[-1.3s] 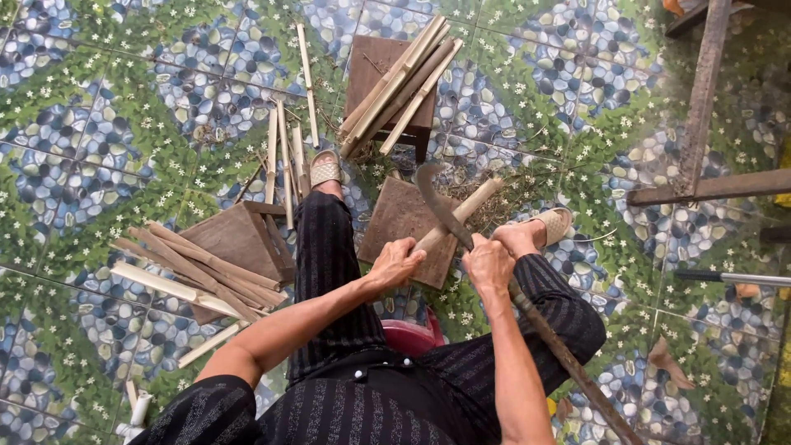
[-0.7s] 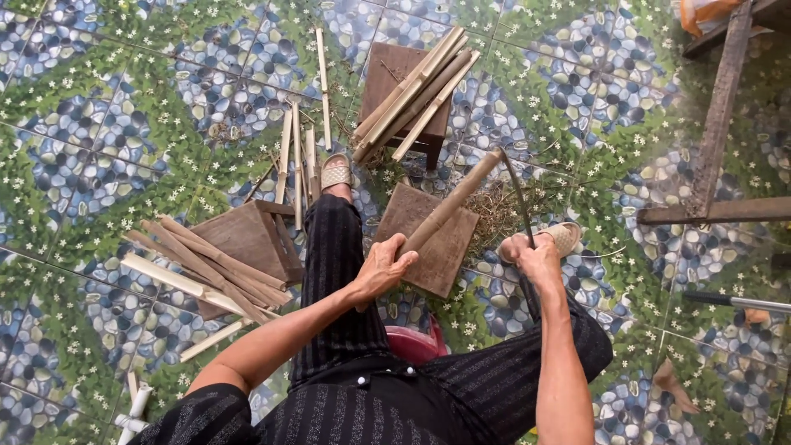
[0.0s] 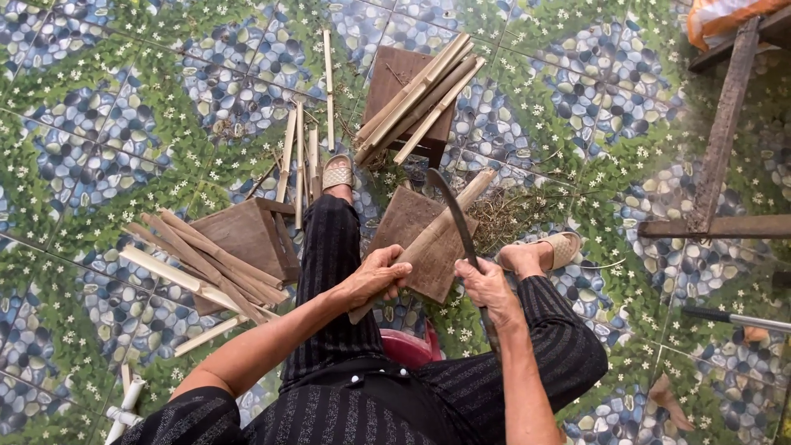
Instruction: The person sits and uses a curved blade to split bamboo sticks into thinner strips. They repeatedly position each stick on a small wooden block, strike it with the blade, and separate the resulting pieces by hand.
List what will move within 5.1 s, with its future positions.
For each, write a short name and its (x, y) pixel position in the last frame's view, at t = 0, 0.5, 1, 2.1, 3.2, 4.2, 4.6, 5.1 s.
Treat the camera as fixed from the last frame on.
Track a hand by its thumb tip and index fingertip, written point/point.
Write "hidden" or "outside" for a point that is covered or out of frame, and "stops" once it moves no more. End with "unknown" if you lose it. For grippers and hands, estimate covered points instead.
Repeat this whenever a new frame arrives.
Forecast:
brown bamboo stick: (428, 237) (427, 233) (430, 251) (423, 265) (420, 264) (419, 257) (422, 251) (416, 248)
long-handled curved blade: (468, 245) (465, 238) (485, 236) (479, 240) (479, 237) (477, 236) (440, 256) (433, 258)
left hand: (410, 268)/(408, 270) (405, 270)/(408, 265) (402, 280)/(398, 285) (399, 291)/(400, 298) (404, 283)/(402, 290) (399, 280)/(399, 287) (402, 276)/(399, 281) (400, 271)/(397, 272)
right hand: (455, 262)/(456, 272) (465, 259)/(463, 266) (476, 251)/(481, 264) (474, 257)/(479, 260) (476, 255)/(480, 258) (475, 260)/(478, 259) (448, 275)/(456, 270) (439, 276)/(445, 273)

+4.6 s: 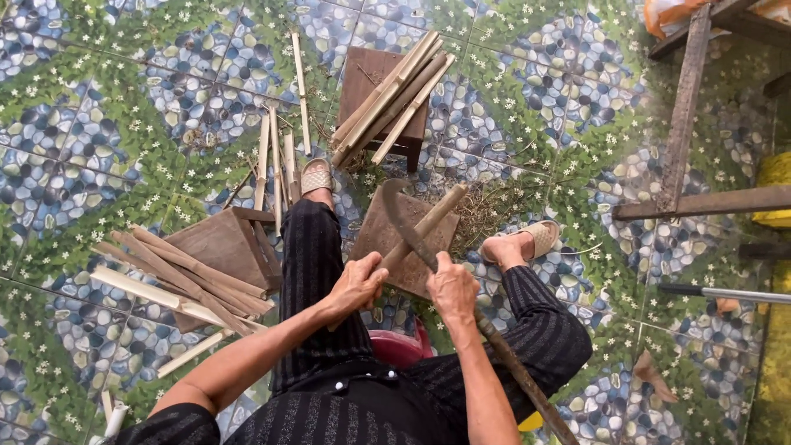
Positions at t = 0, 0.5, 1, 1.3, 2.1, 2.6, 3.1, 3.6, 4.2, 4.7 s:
brown bamboo stick: (405, 247) (399, 244) (411, 234) (404, 249) (395, 237) (404, 258) (390, 245) (391, 198) (392, 209) (401, 193)
long-handled curved blade: (424, 251) (417, 253) (426, 250) (473, 226) (424, 243) (437, 249) (411, 255) (405, 227) (440, 197) (414, 224)
left hand: (386, 273)/(384, 279) (384, 268)/(382, 270) (392, 258)/(391, 257) (386, 270)/(385, 269) (378, 264)/(379, 259) (380, 286)/(382, 284) (368, 278)/(371, 276) (357, 246)/(359, 243) (363, 251)/(363, 247) (366, 238)/(366, 237)
right hand: (432, 269)/(440, 264) (424, 271)/(429, 268) (435, 265)/(438, 264) (467, 238)/(472, 245) (425, 255)/(433, 252) (433, 262)/(441, 258) (410, 272)/(419, 268) (412, 243)/(419, 239) (437, 212)/(443, 219) (429, 226)/(427, 227)

